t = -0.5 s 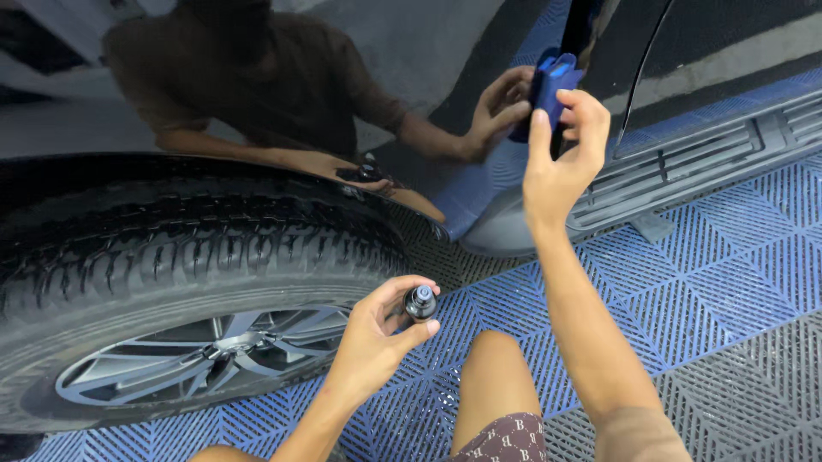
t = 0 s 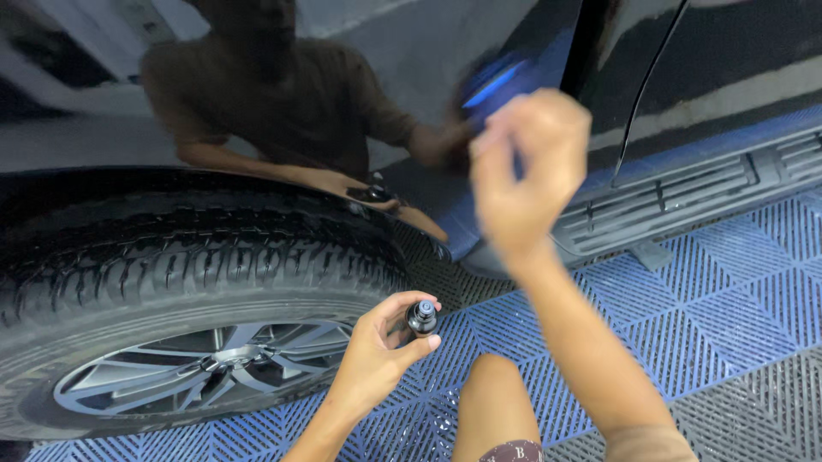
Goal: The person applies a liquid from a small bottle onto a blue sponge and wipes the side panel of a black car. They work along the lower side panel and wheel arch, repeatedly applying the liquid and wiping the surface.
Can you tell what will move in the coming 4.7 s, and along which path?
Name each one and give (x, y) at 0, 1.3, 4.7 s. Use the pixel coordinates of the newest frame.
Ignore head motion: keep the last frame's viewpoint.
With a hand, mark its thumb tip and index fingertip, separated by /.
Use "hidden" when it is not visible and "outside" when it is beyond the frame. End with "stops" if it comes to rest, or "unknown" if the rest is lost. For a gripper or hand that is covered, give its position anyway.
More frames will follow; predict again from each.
blue applicator sponge: (501, 96) outside outside
small dark bottle: (421, 320) (418, 291) (403, 307)
left hand: (438, 344)/(436, 304) (437, 318)/(431, 274) (418, 332)/(417, 291)
right hand: (482, 137)/(493, 131) outside (563, 34)/(565, 42)

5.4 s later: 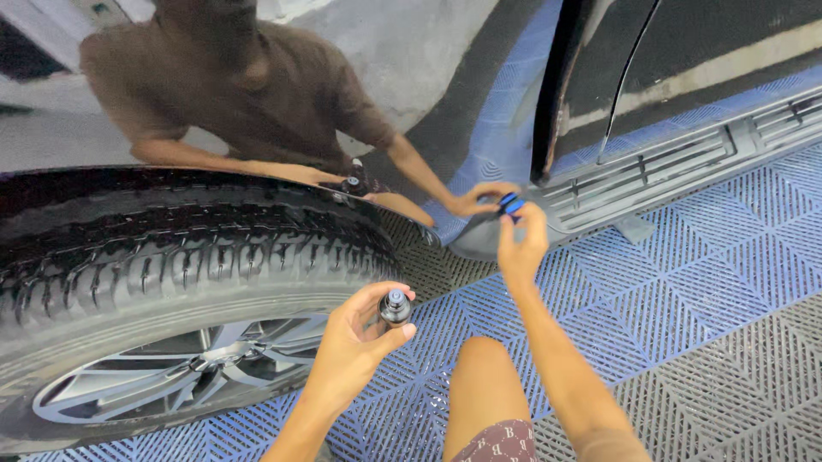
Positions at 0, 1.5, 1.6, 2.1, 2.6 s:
blue applicator sponge: (511, 205) (528, 151) (507, 148) (523, 68) outside
small dark bottle: (394, 308) (402, 303) (399, 304) (378, 302) (366, 295)
left hand: (412, 332)/(407, 292) (424, 327)/(414, 285) (419, 326)/(410, 284) (399, 323)/(390, 280) (389, 317)/(380, 273)
right hand: (503, 199)/(516, 189) (506, 167)/(521, 155) (489, 173)/(503, 161) (490, 113)/(506, 98) (449, 60)/(461, 39)

